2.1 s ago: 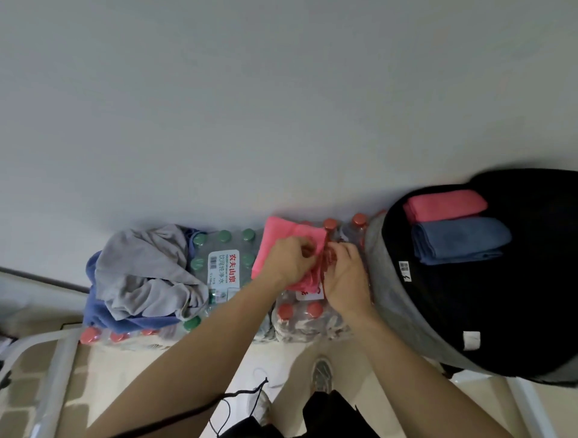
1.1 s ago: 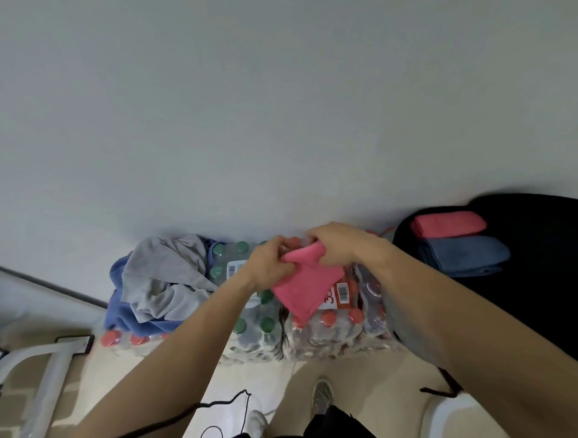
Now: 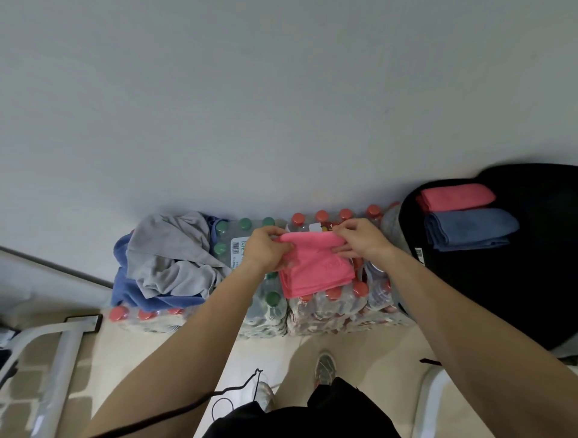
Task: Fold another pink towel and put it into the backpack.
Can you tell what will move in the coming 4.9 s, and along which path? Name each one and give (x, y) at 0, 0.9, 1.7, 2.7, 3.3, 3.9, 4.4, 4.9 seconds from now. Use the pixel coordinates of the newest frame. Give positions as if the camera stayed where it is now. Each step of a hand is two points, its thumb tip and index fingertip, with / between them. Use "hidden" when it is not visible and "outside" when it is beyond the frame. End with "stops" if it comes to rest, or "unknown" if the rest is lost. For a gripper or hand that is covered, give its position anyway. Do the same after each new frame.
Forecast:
pink towel: (315, 265) (322, 271) (327, 274) (340, 280) (487, 269) (502, 263) (477, 268) (468, 260)
left hand: (288, 245)/(288, 237) (298, 286)/(298, 275) (321, 254)/(311, 241) (334, 280)/(324, 262) (465, 270)/(456, 251) (469, 255)/(481, 226) (462, 253)/(469, 224) (459, 248)/(459, 221)
right hand: (334, 229)/(330, 231) (341, 267)/(332, 263) (334, 242)/(335, 248) (353, 285)/(354, 267) (498, 269)/(522, 253) (464, 268)/(496, 254) (476, 243)/(483, 221) (464, 239)/(480, 218)

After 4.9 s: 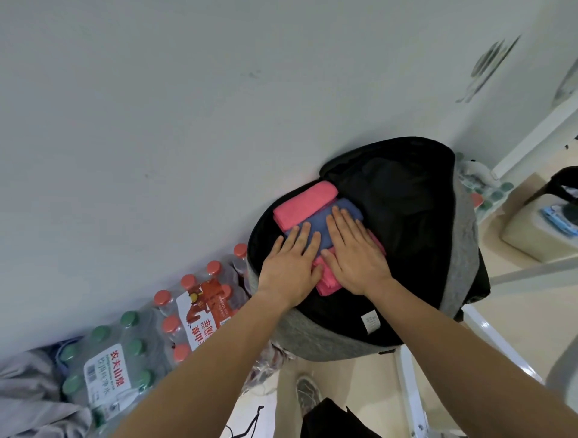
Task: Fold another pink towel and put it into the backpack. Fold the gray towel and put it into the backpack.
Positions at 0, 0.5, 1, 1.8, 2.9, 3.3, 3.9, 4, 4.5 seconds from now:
pink towel: (330, 273) (326, 285) stops
gray towel: (36, 402) (36, 402) (36, 402) (64, 375) (7, 338) (23, 265) (81, 305) (80, 312) (82, 306)
left hand: (320, 262)/(315, 231) (309, 254)/(305, 224) (113, 346)/(117, 322) outside outside outside outside outside outside
right hand: (324, 248)/(334, 218) (320, 241)/(326, 210) (159, 324)/(165, 295) outside/(23, 416) outside outside outside outside (42, 319)/(40, 323)

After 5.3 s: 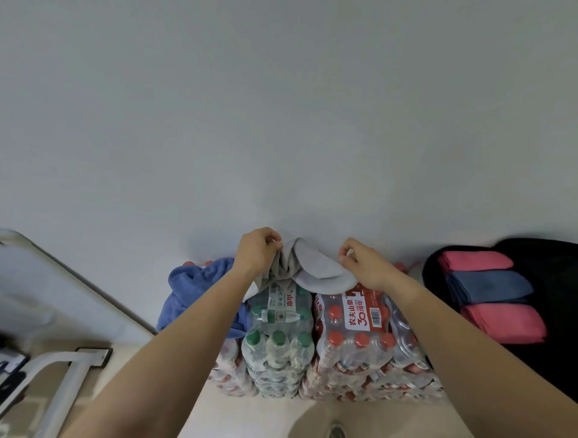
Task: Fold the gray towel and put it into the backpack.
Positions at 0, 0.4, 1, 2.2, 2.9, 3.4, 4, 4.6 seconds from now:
gray towel: (303, 266) (280, 287) (278, 287) (270, 284) (256, 297) (245, 290) (253, 276) (280, 192)
left hand: (278, 242)/(279, 242) (271, 302)/(273, 302) (285, 313)/(281, 317) (228, 274)/(233, 276) (199, 272)/(205, 273) (175, 256)/(182, 255) (190, 232)/(196, 233) (194, 153)/(201, 157)
right hand: (340, 255)/(341, 259) (319, 293)/(303, 301) (301, 311)/(307, 311) (293, 328)/(289, 326) (268, 269)/(263, 265) (313, 260)/(306, 256) (316, 260)/(322, 259) (360, 148)/(362, 144)

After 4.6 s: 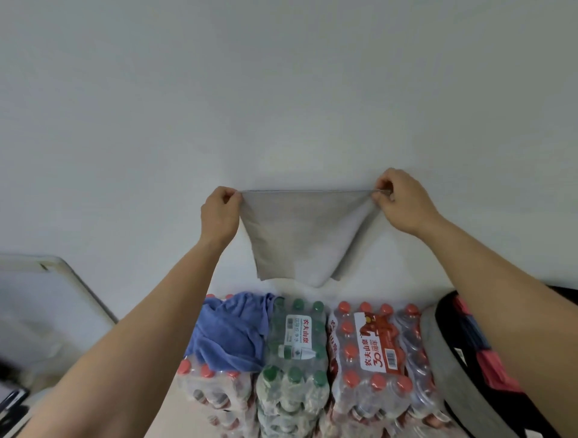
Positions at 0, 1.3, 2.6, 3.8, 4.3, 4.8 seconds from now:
gray towel: (305, 230) (330, 327) (330, 336) (329, 338) (332, 338) (349, 332)
left hand: (236, 196)/(241, 199) (272, 269)/(273, 271) (282, 355)/(282, 355) (286, 324)/(269, 321) (288, 324)/(275, 333) (339, 299)/(333, 298)
right hand: (374, 197)/(376, 194) (375, 270)/(382, 274) (383, 358)/(379, 351) (334, 349)/(332, 316) (335, 349)/(331, 317) (350, 339)/(350, 316)

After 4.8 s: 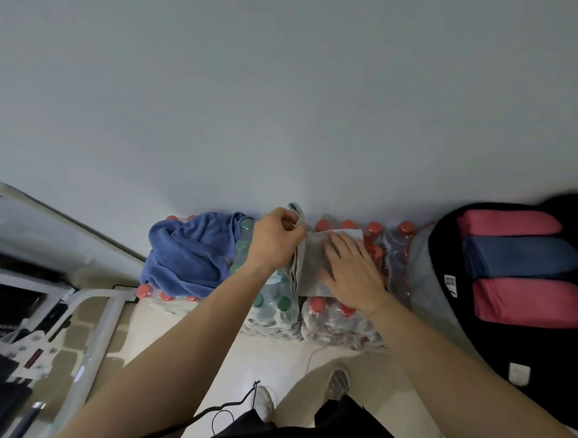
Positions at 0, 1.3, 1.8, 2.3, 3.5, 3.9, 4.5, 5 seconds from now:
gray towel: (318, 259) (336, 259) (339, 267) stops
left hand: (303, 223)/(298, 221) (319, 250)/(306, 235) (319, 262)/(315, 256) (332, 239)/(320, 222) (322, 268)/(322, 257) (330, 280)/(322, 270) (345, 261)/(335, 247) (341, 256)/(334, 239)
right hand: (320, 266)/(326, 239) (347, 256)/(351, 235) (346, 245)/(343, 236) (367, 260)/(372, 242) (360, 248)/(374, 261) (355, 272)/(367, 273) (353, 248)/(354, 240) (353, 251)/(353, 244)

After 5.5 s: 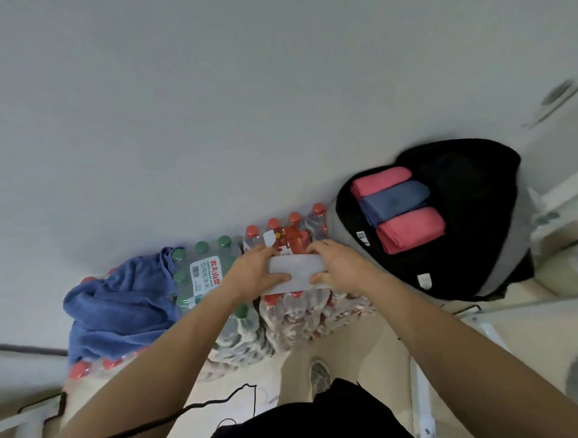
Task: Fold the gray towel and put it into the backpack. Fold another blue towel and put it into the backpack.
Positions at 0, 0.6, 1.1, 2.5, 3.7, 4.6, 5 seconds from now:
gray towel: (297, 273) (423, 257) (443, 256) (464, 245) (441, 272) hidden hidden
blue towel: (122, 309) (122, 309) (122, 309) (122, 309) (122, 309) (123, 299) (67, 280)
left hand: (290, 275)/(279, 259) (404, 259)/(395, 242) (424, 262)/(401, 247) (400, 229)/(400, 204) (208, 254)/(202, 236) (73, 331)/(71, 336) outside
right hand: (309, 280)/(308, 254) (435, 251)/(446, 241) (423, 264)/(429, 245) (409, 241)/(422, 219) (236, 241)/(240, 219) (134, 322)/(138, 317) (65, 230)/(81, 227)

